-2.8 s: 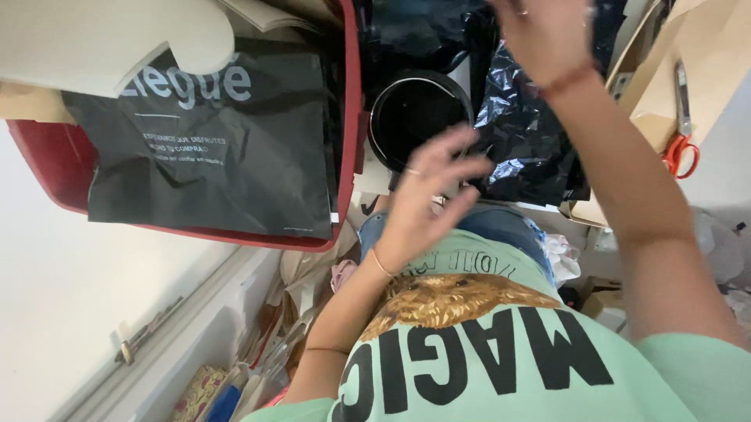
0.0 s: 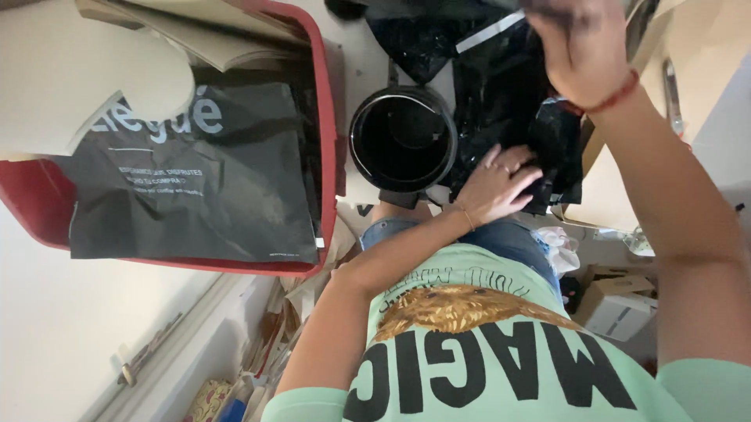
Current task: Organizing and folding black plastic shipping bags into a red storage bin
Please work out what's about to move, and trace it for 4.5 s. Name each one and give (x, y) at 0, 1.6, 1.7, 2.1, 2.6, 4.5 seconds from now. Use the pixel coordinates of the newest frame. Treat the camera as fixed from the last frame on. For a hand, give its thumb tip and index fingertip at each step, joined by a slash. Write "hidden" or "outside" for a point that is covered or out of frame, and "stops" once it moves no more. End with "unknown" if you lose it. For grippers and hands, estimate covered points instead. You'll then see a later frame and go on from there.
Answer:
black plastic shipping bag: (505, 88) (553, 88) (553, 88) hidden hidden hidden
black plastic shipping bag: (413, 35) hidden (396, 19) (530, 101) (556, 130) (542, 97)
left hand: (528, 192)/(539, 170) (503, 188)/(515, 168) (504, 184)/(518, 167) (483, 235)/(484, 231) (552, 125)/(558, 108) (532, 151)/(538, 136)

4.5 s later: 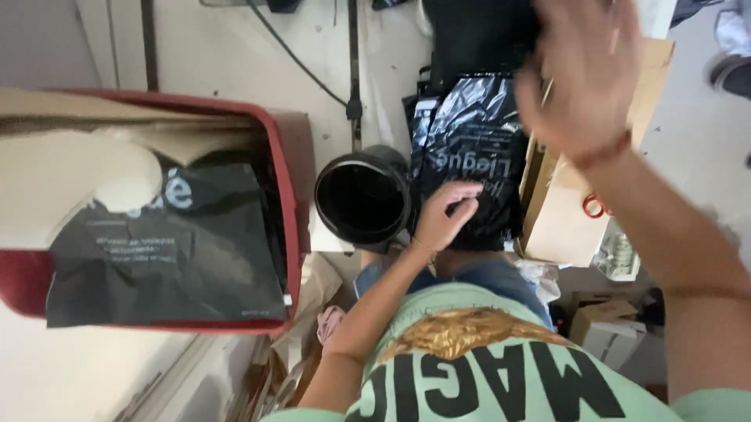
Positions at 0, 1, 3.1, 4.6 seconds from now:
black plastic shipping bag: hidden (496, 178) (472, 172) (472, 172)
large black plastic shipping bag: hidden hidden outside (137, 296)
left hand: (473, 199)/(478, 185) (466, 155)/(479, 136) (441, 261)/(450, 183) (11, 335)/outside

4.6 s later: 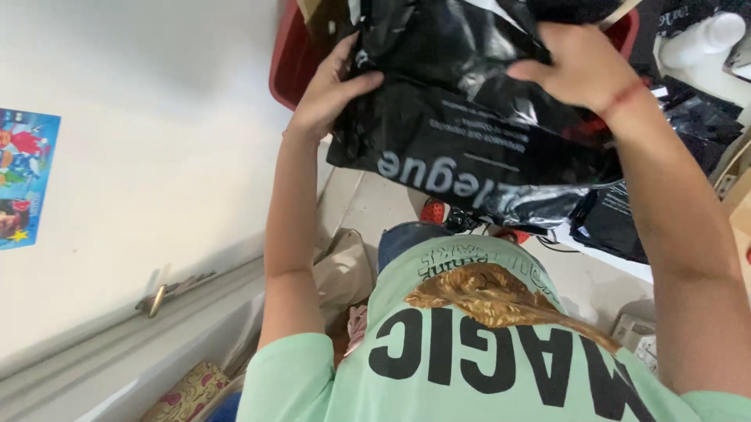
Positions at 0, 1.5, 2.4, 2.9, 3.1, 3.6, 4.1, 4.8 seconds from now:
black plastic shipping bag: hidden outside (572, 56) (700, 75) (689, 176) (716, 183) (667, 172) (660, 178)
left hand: (375, 75)/(369, 30) outside (402, 71)/(416, 79) (352, 65)/(365, 68) (347, 29)/outside (730, 244)/outside (687, 191)/(694, 160) (678, 185)/(691, 149)
right hand: (513, 71)/(549, 61) (441, 159)/(449, 129) (707, 64)/(701, 31) outside outside outside (732, 156)/(728, 168) (698, 204)/(714, 200)

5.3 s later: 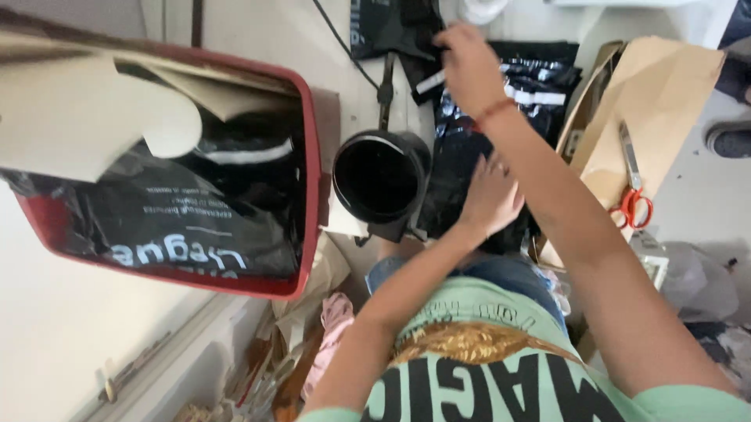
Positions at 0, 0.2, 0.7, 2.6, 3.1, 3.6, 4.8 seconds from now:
black plastic shipping bag: (390, 26) (383, 31) (541, 136) (494, 177) (482, 166) (487, 172) (487, 172)
black plastic shipping bag: (425, 73) (425, 73) (425, 73) (425, 73) (425, 73) hidden (547, 160)
left hand: (521, 191)/(519, 161) (514, 212)/(518, 195) (498, 206)/(442, 147) (455, 227)/(442, 210) (475, 227)/(503, 210) (492, 230)/(510, 212) (559, 242)/(561, 196)
right hand: (455, 59)/(440, 42) (421, 38)/(418, 16) (554, 184)/(573, 174) (533, 97)/(537, 91) unknown

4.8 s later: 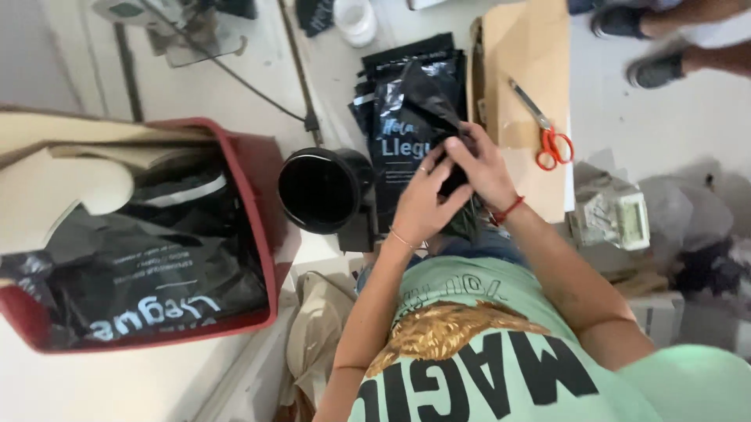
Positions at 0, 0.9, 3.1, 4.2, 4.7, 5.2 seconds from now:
black plastic shipping bag: (440, 123) (434, 129) hidden (446, 155) (429, 149) (416, 144)
left hand: (470, 185)/(457, 147) (430, 168)/(418, 147) (410, 182)/(387, 149) (433, 231)/(429, 221) (408, 205)/(387, 200) (429, 195)/(429, 182)
right hand: (456, 137)/(453, 125) (448, 145)/(448, 141) unknown

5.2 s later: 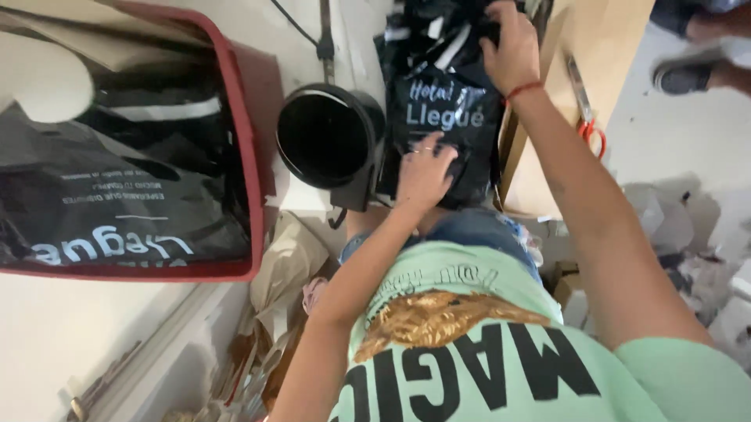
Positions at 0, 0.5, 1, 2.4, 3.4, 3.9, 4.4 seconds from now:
black plastic shipping bag: hidden hidden outside (468, 135) (452, 114) stops
black plastic shipping bag: hidden hidden hidden hidden hidden outside (431, 106)
left hand: (443, 170)/(447, 156) (454, 197)/(458, 168) (436, 181)/(442, 156) (459, 52)/(463, 30) (451, 183)/(452, 140) (445, 169)/(448, 147) (457, 129)/(442, 102)
right hand: (490, 34)/(490, 16) (442, 3)/outside outside (504, 135)/(517, 135) unknown

